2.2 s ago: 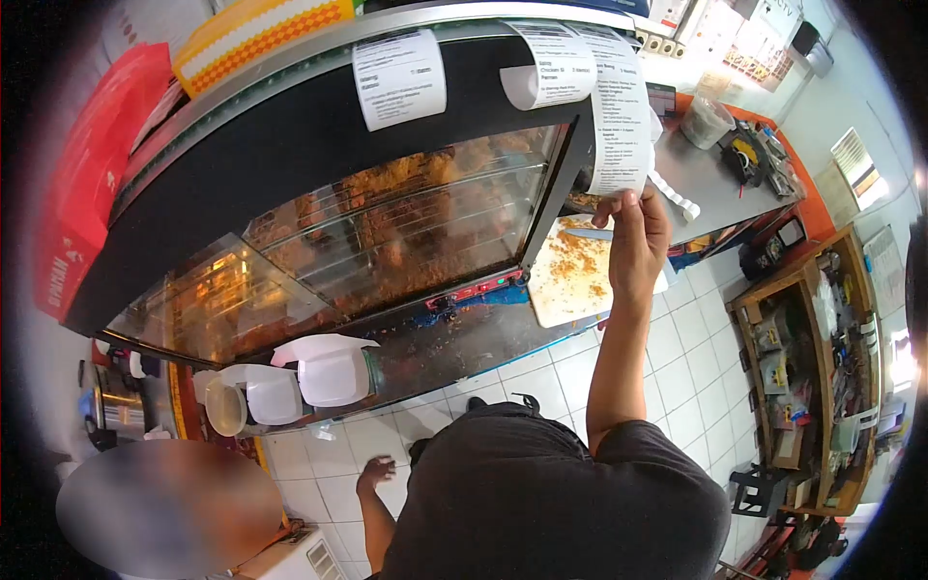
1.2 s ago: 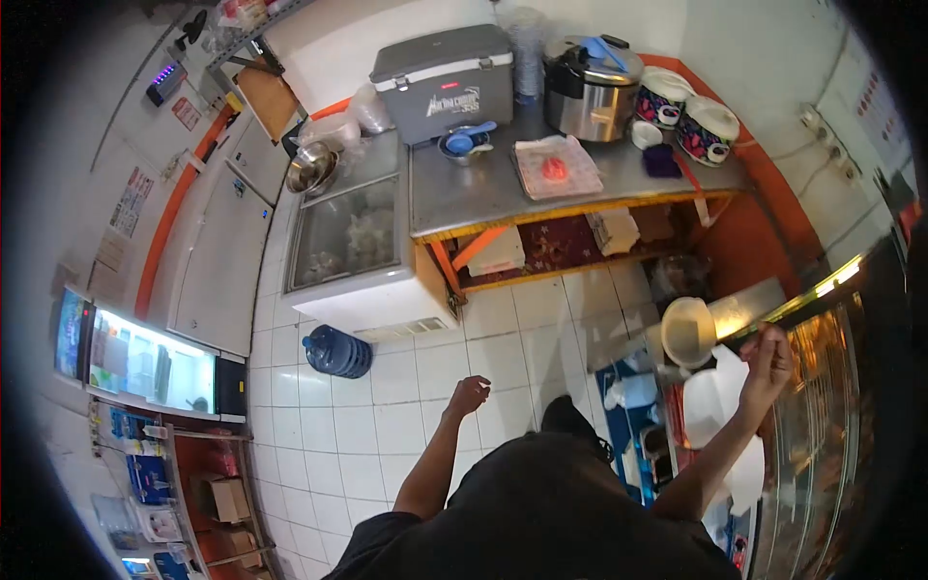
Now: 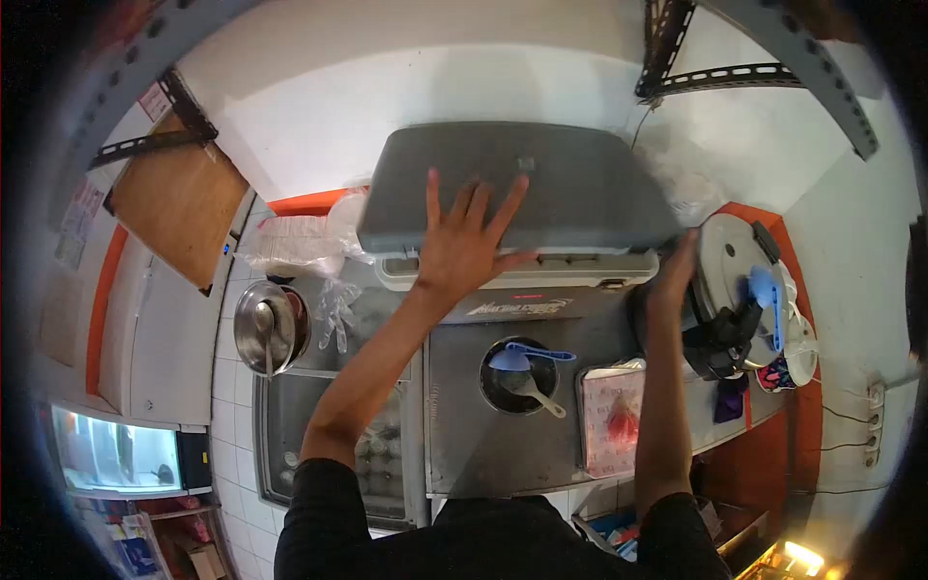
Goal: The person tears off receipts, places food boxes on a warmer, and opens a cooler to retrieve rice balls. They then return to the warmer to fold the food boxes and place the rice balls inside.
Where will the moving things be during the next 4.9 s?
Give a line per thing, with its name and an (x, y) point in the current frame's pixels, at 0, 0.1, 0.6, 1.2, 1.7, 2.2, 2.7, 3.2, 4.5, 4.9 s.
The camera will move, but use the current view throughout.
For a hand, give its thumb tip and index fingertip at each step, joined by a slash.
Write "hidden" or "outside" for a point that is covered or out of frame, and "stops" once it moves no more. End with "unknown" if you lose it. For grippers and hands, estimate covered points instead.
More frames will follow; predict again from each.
grey cooler box lid: (519, 188) (518, 166) (513, 96) (512, 83) (517, 90) (520, 89) (514, 92) (514, 93) (523, 85) (523, 84)
left hand: (532, 251)/(516, 177) (539, 210)/(503, 146) (538, 78)/(482, 63) (536, 54)/(488, 50) (537, 52)/(484, 46) (536, 53)/(484, 46) (538, 52)/(480, 43) (538, 52)/(478, 45) (539, 62)/(492, 48) (545, 59)/(493, 46)
right hand: (694, 229)/(677, 225) (697, 217)/(678, 207) (463, 246)/(459, 241) (427, 281)/(413, 263) (452, 279)/(445, 262) (438, 290)/(446, 269) (426, 271)/(435, 277) (470, 258)/(467, 259) (479, 273)/(486, 252) (476, 275)/(481, 262)

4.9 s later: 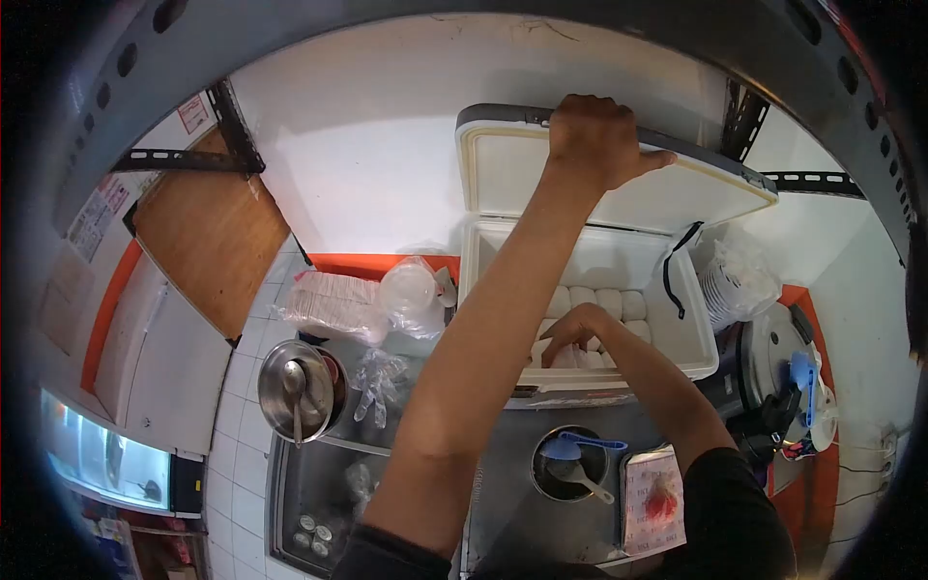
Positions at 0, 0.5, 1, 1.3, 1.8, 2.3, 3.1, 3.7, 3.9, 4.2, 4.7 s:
grey cooler box lid: (616, 174) (611, 181) (615, 191) (617, 184) (616, 169) (622, 184) (631, 287) stops
paper-wrapped rice ball: hidden hidden hidden hidden hidden (620, 298) outside hidden hidden outside hidden
paper-wrapped rice ball: hidden hidden hidden hidden hidden (615, 347) outside hidden hidden hidden hidden
paper-wrapped rice ball: hidden hidden hidden hidden hidden (637, 328) outside hidden hidden hidden hidden
left hand: (673, 166)/(614, 138) (677, 170)/(613, 133) (674, 195)/(607, 155) (670, 188)/(614, 149) (671, 164)/(619, 136) (676, 197)/(616, 158) outside unknown
right hand: (547, 369)/(545, 352) (553, 342)/(553, 338) (546, 336)/(546, 344) (527, 354)/(518, 349) (513, 329)/(509, 315) (652, 310)/(600, 276) outside unknown

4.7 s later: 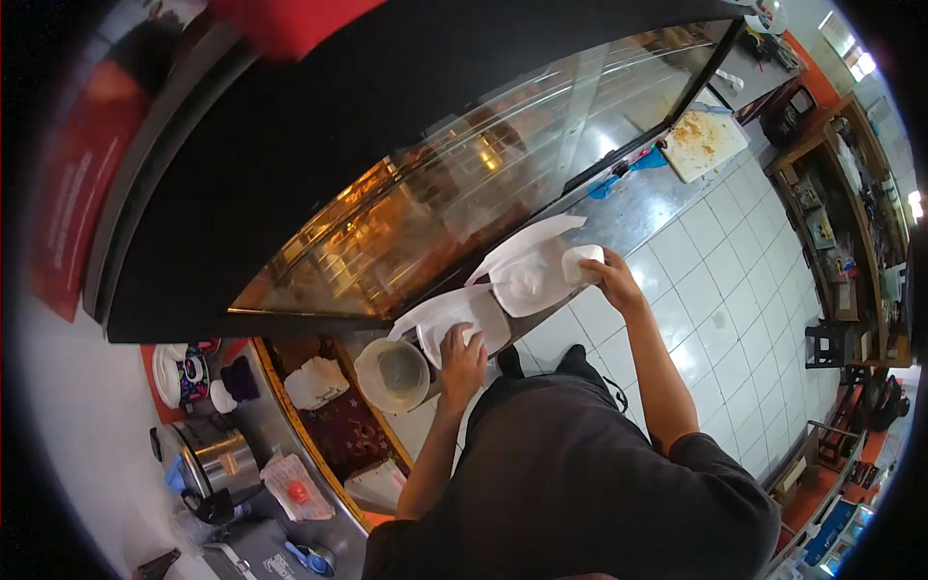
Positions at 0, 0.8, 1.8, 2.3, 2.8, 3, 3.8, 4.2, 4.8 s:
paper-wrapped rice ball: (581, 264) (599, 243) stops
red food box, white inside: hidden hidden hidden hidden hidden hidden (834, 136) (794, 178) (764, 159)
right hand: (585, 261)/(583, 252) (636, 230)/(626, 218) (655, 255)/(650, 247) (678, 244)/(673, 237) (778, 157)/(769, 139) unknown

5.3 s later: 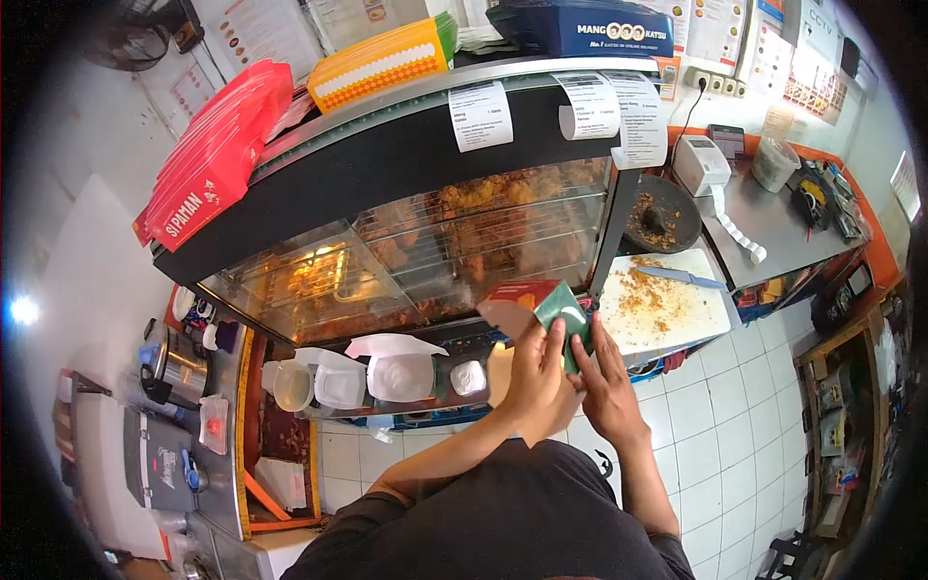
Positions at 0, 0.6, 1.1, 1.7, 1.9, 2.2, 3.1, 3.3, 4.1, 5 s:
paper-wrapped rice ball: (468, 378) (468, 378) (472, 374) (483, 366) (459, 374) (458, 371) (484, 397) (397, 402) (400, 372) (400, 372)
red food box, white inside: (339, 383) (339, 383) (339, 383) (339, 383) (339, 383) (337, 379) (332, 379) (332, 379) (304, 367) hidden
red food box, white inside: (539, 326) (588, 351) (579, 356) (493, 360) (484, 367) (473, 363) (516, 390) (421, 394) (403, 364) (403, 364)
left hand: (559, 324)/(570, 325) (555, 410)/(558, 408) (491, 383)/(473, 357) (491, 375)/(480, 350) (463, 376)/(452, 358) (370, 392)/(351, 386) (363, 414)/(367, 411) (344, 417)/(357, 410) (299, 382)/(296, 372) outside/(592, 10)
right hand: (572, 382)/(572, 338) (624, 386)/(649, 355) (600, 391)/(609, 377) (517, 382)/(529, 371) (514, 382)/(518, 379) (503, 378)/(509, 379) (526, 408)/(528, 403) (430, 405)/(433, 403) (403, 404)/(410, 399) (613, 414)/(614, 404)

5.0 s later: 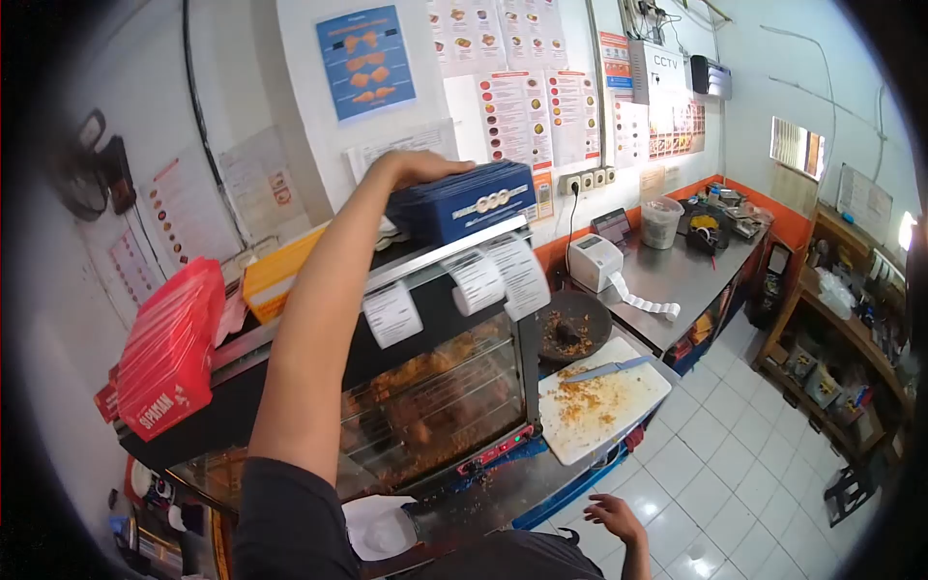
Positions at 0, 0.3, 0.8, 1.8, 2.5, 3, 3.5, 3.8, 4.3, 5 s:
blue Mang Katsu food box: hidden hidden (452, 177) (674, 379) (575, 481) (527, 489) (420, 527) (431, 542) (471, 573) (458, 532)
blue Mang Katsu food box: hidden hidden hidden (673, 374) (584, 403) stops
left hand: (472, 161)/(463, 175) (470, 167)/(464, 191) (468, 192)/(470, 181) (728, 429)/(722, 409) (659, 523)/(621, 541) (583, 504)/(558, 511) (464, 564)/(457, 551) (458, 568)/(445, 554) (455, 579)/(449, 554) (425, 531)/(440, 522)
right hand: (591, 507)/(589, 499) (622, 467)/(618, 461) (631, 466)/(626, 461) (733, 430)/(731, 418) (626, 457)/(625, 444) (571, 453)/(551, 447) (496, 546)/(481, 528) outside/(465, 547) (518, 570)/(500, 533) (498, 519)/(496, 500)

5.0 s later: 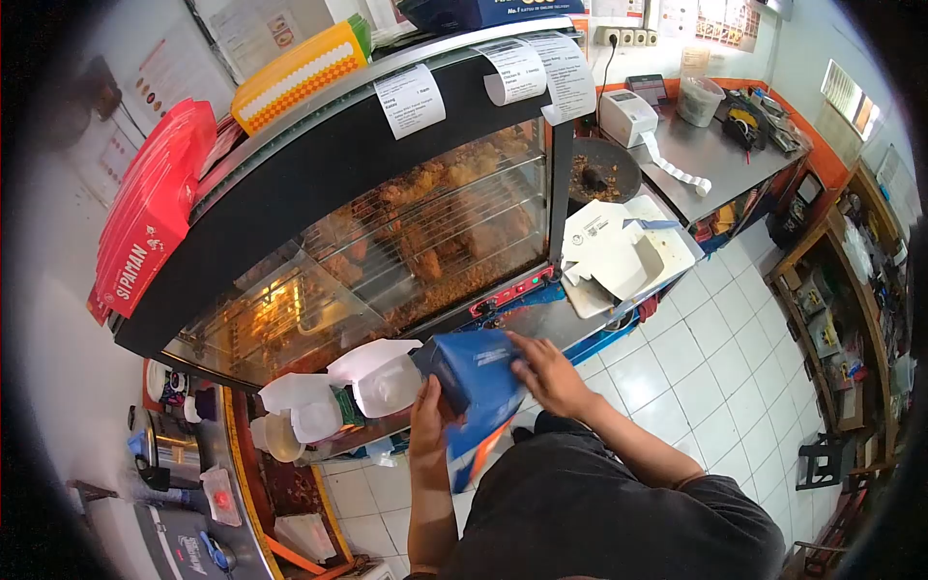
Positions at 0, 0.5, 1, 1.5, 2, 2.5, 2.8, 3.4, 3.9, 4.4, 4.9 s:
blue Mang Katsu food box: (471, 380) (451, 363) (473, 351) (481, 335) (460, 340) (467, 343) stops
blue Mang Katsu food box: (609, 255) (609, 255) (609, 255) (609, 255) (608, 259) (632, 244) (642, 277) (595, 349) (609, 334) (607, 323) (585, 304)
left hand: (433, 379)/(450, 368) (446, 360)/(457, 357) (501, 390)/(502, 390) (488, 383)/(494, 369) (480, 383)/(471, 367) (678, 306)/(668, 282) (661, 291)/(655, 284) (618, 321)/(610, 283) (613, 322)/(614, 301) (587, 351)/(583, 325) (570, 297)/(581, 293)
right hand: (515, 367)/(514, 344) (477, 399)/(468, 369) (521, 393)/(535, 324) (534, 348)/(531, 339) (654, 264)/(662, 254) (667, 300)/(669, 301) (682, 296)/(680, 278) (631, 332)/(619, 326) (635, 340)/(622, 315) (644, 295)/(627, 284) (633, 331)/(623, 287)

